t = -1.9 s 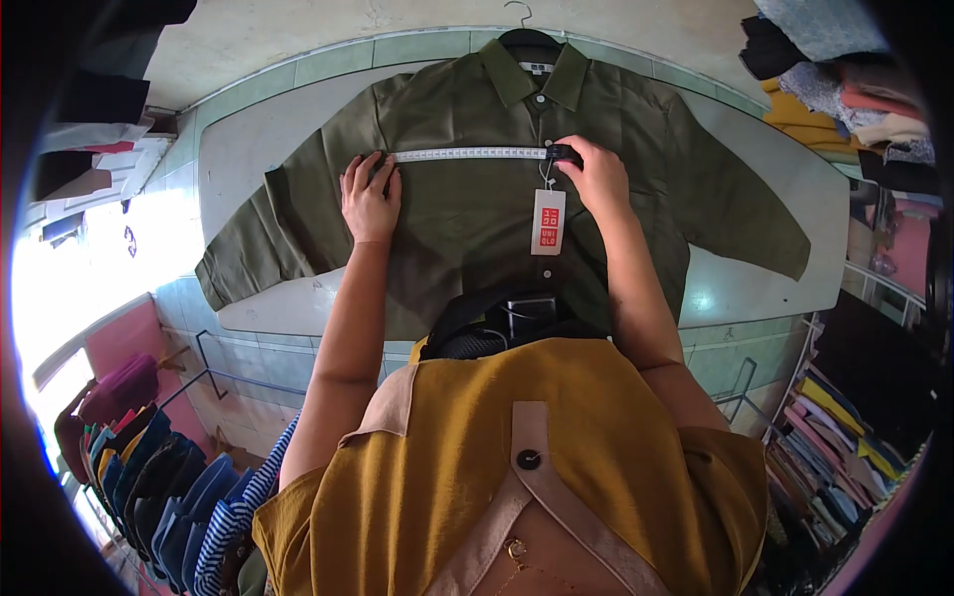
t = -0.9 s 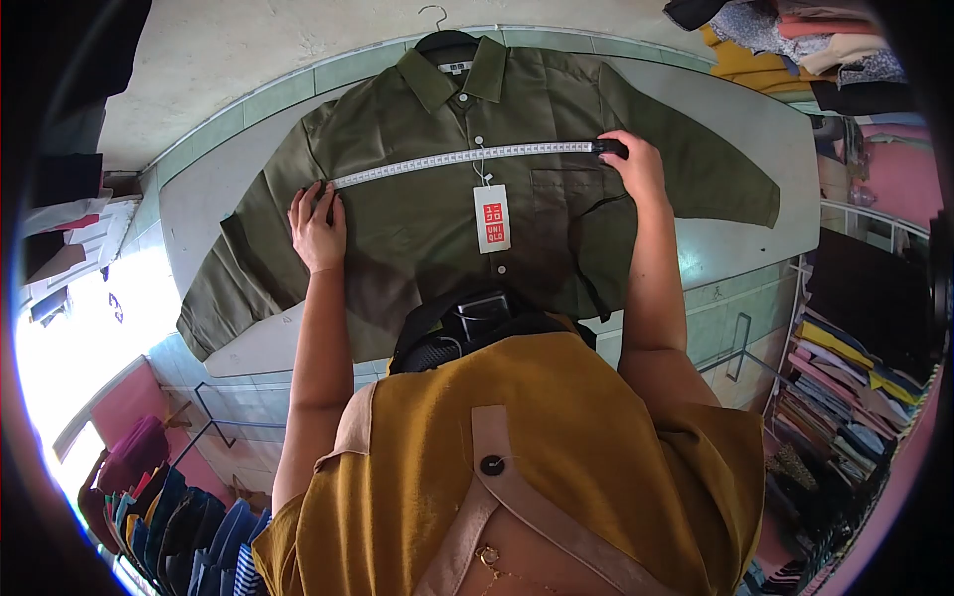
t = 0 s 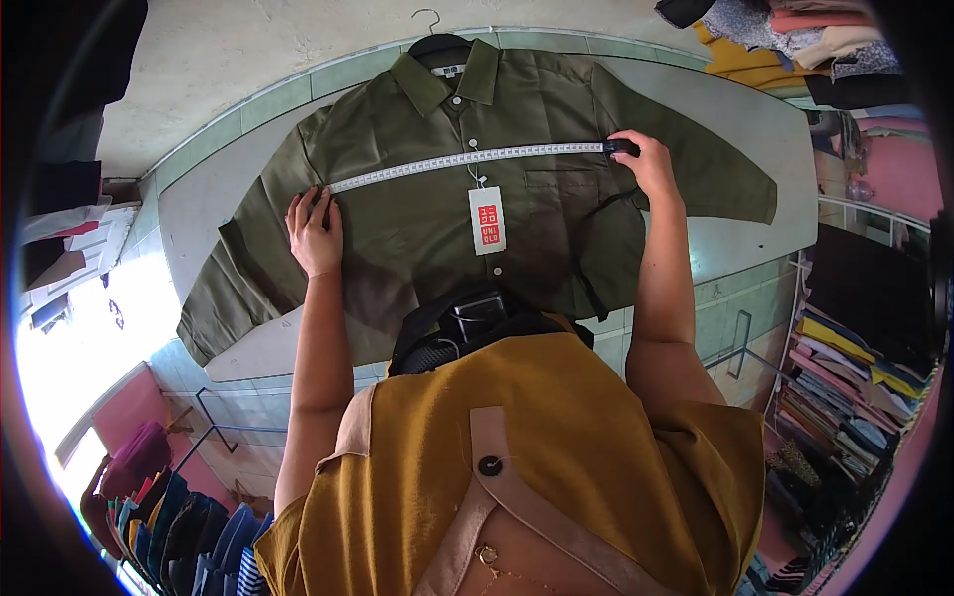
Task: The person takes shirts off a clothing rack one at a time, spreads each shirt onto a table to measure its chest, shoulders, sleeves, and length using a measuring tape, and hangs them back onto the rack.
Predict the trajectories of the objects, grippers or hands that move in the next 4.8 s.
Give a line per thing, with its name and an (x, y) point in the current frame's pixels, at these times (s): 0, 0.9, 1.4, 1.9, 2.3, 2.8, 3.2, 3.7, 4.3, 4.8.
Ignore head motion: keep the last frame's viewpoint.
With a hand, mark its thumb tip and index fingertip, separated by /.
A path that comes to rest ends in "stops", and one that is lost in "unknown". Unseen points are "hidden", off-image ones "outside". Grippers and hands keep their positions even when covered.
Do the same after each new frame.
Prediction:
olive green shirt on a hanger: (475, 203) (467, 199) (459, 235) (444, 242) (450, 261) stops
black retractable measuring tape: (620, 146) (631, 164) (633, 207) (699, 152) (721, 162) (547, 132) (583, 109) stops
right hand: (615, 156)/(614, 138) (624, 165)/(633, 153) (627, 209)/(632, 198) (696, 153)/(701, 150) (712, 156)/(713, 154) (546, 141)/(548, 118) (579, 118)/(580, 100) (583, 119)/(585, 102) stops

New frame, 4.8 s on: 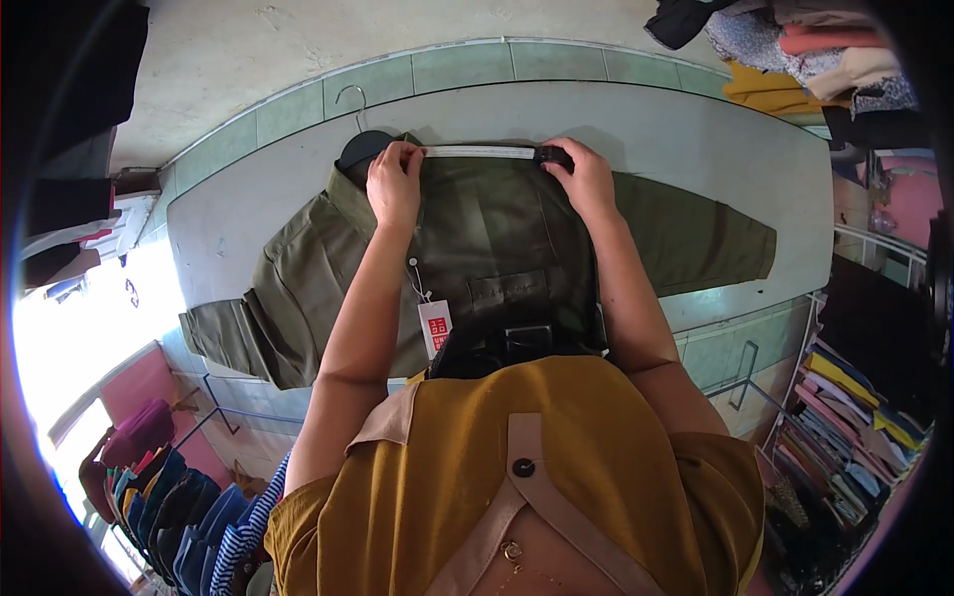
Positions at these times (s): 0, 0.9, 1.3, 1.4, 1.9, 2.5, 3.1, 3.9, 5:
black retractable measuring tape: (552, 155) (642, 197) (594, 177) (610, 177) (646, 186) (690, 200) (744, 215) (782, 233) (786, 235)
left hand: (420, 155)/(413, 153) (567, 181)/(574, 171) (541, 159)/(536, 153) (530, 152)/(523, 147) (528, 149)/(522, 144) (530, 159)/(531, 147) (533, 170)/(527, 147) (519, 168)/(515, 140) (517, 167)/(511, 139)
right hand: (548, 162)/(553, 143) (639, 205)/(651, 186) (596, 188)/(602, 169) (609, 186)/(616, 169) (646, 194)/(654, 180) (684, 205)/(693, 191) (739, 220)/(746, 207) (778, 237)/(783, 226) (781, 241)/(783, 229)

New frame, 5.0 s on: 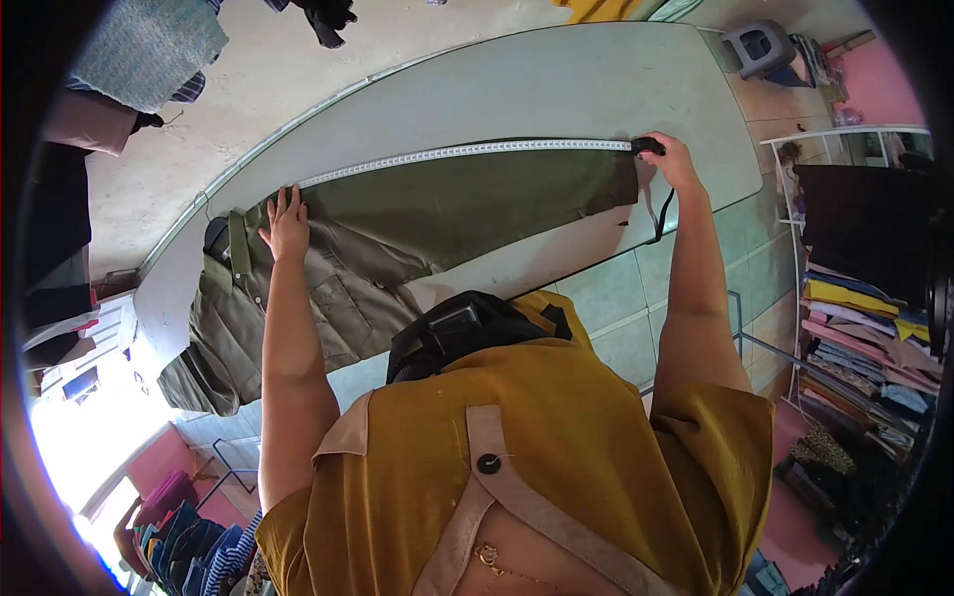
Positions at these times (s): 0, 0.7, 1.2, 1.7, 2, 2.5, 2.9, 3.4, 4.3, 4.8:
black retractable measuring tape: (647, 146) (663, 163) (640, 359) (414, 245) (411, 232) (407, 227) (421, 258) (434, 291) (439, 293) (401, 327)
left hand: (303, 205)/(295, 185) (310, 204)/(288, 183) (338, 218)/(337, 193) (405, 224)/(416, 229) (397, 185)/(398, 177) (386, 174)/(388, 163) (382, 178)/(391, 164) unknown
right hand: (644, 156)/(640, 141) (656, 169)/(667, 155) (629, 356)/(638, 349) (404, 253)/(417, 240) (400, 234)/(418, 231) (402, 231)/(420, 228) (414, 262)/(433, 260) (424, 292)/(441, 290) (429, 293)/(446, 291) (395, 329)/(407, 312)

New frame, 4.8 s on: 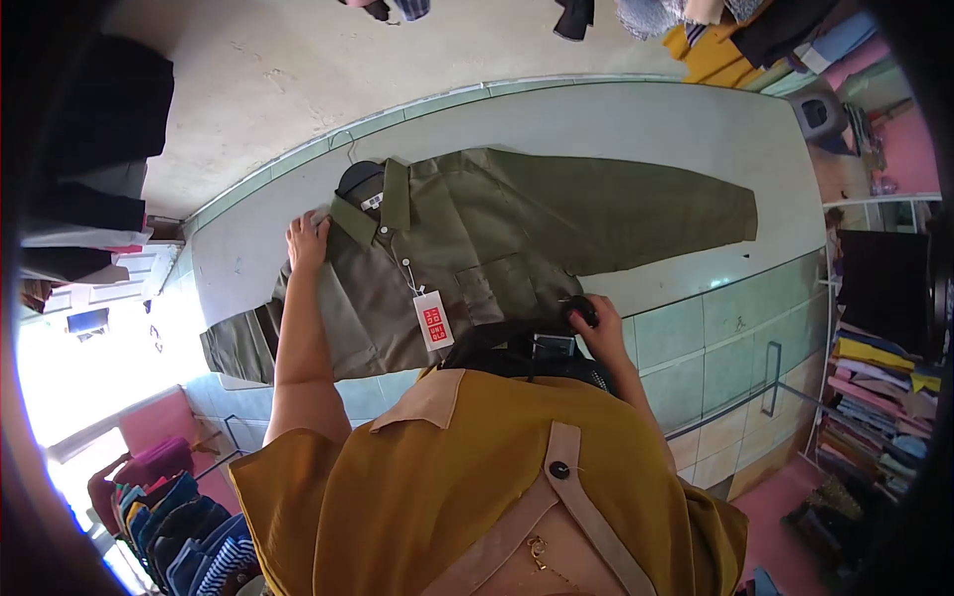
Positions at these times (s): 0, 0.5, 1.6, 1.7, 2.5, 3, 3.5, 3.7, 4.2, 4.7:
olive green shirt on a hanger: (422, 291) (471, 245) (431, 251) (437, 243) (462, 217) (455, 218) stops
black retractable measuring tape: (578, 311) (579, 142) (569, 274) (575, 240) (837, 325) (614, 269) (624, 266) (624, 269) (386, 311) (339, 273)
left hand: (328, 215)/(312, 206) (323, 231)/(320, 235) (291, 329)/(282, 315) (295, 329)/(286, 314) (272, 286)/(249, 283) (264, 275)/(245, 268) (291, 308)/(268, 300) (310, 322)/(295, 307) (363, 313)/(374, 308) (272, 292)/(272, 292)
right hand: (574, 313)/(585, 299) (572, 141)/(580, 146) (565, 273)/(576, 263) (569, 239)/(581, 227) (826, 329)/(833, 329) (607, 269)/(617, 265) (622, 264)/(626, 263) (618, 266)/(618, 262) (382, 325)/(379, 307) (338, 283)/(338, 268)

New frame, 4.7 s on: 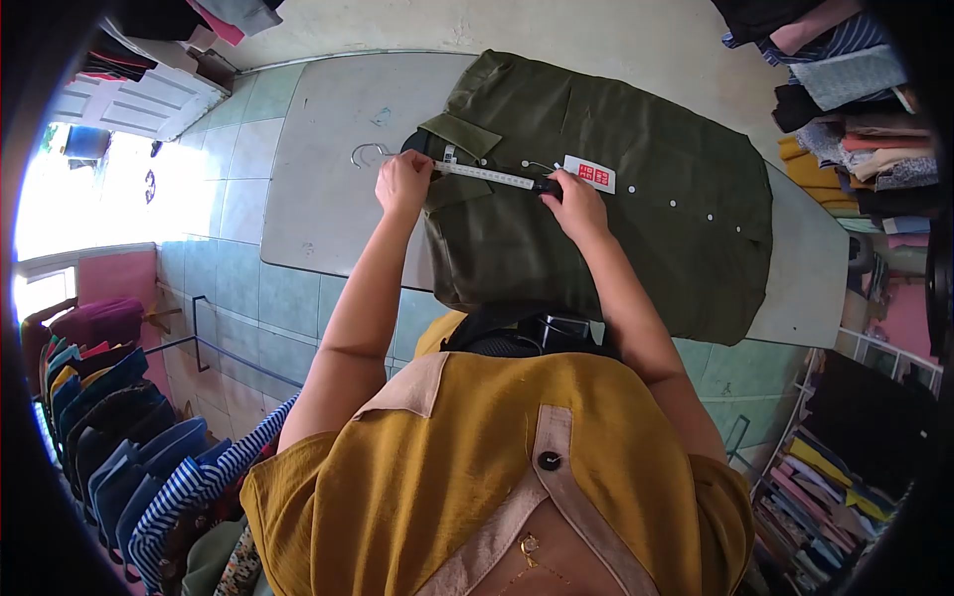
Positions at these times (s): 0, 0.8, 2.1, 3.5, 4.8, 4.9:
black retractable measuring tape: (549, 188) (537, 177) (668, 214) (773, 265) (783, 266) (785, 267)
left hand: (432, 166)/(429, 165) (449, 188)/(434, 164) (463, 192)/(446, 163) unknown
right hand: (543, 197)/(552, 182) (536, 188)/(546, 176) (658, 221)/(666, 210) (758, 266)/(764, 255) (769, 267)/(774, 259) (771, 267)/(776, 260)

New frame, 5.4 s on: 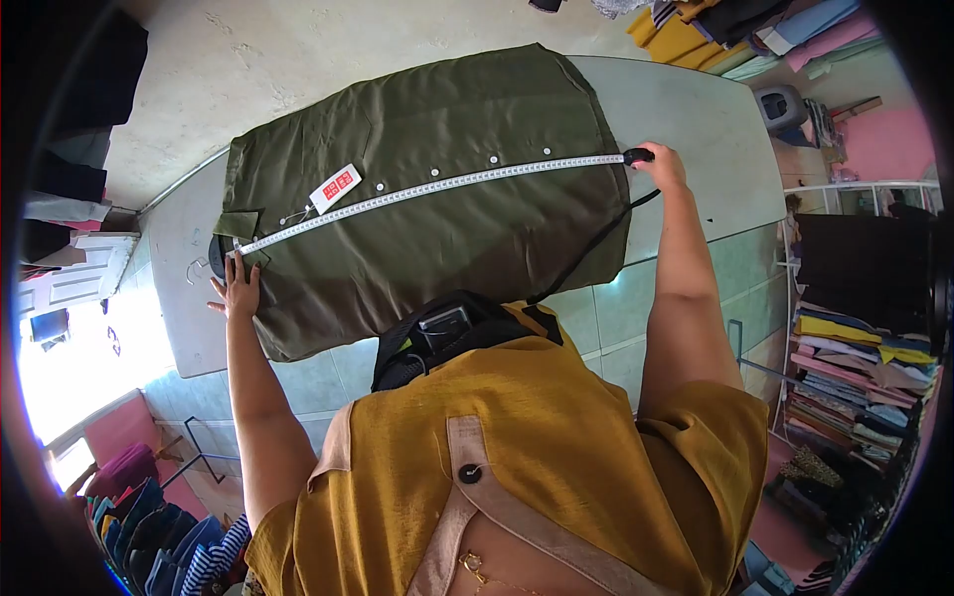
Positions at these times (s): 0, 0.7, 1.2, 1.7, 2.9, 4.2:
olive green shirt on a hanger: (417, 189) (417, 189) (417, 189) (417, 186) (140, 458) (139, 379)
black retractable measuring tape: (638, 156) (638, 157) (639, 157) (638, 154) (602, 172) (602, 172)
right hand: (636, 164)/(637, 151) (636, 165)/(637, 151) (636, 165)/(638, 151) (634, 161)/(639, 145) (534, 160)/(564, 132) (90, 349)/(82, 345)

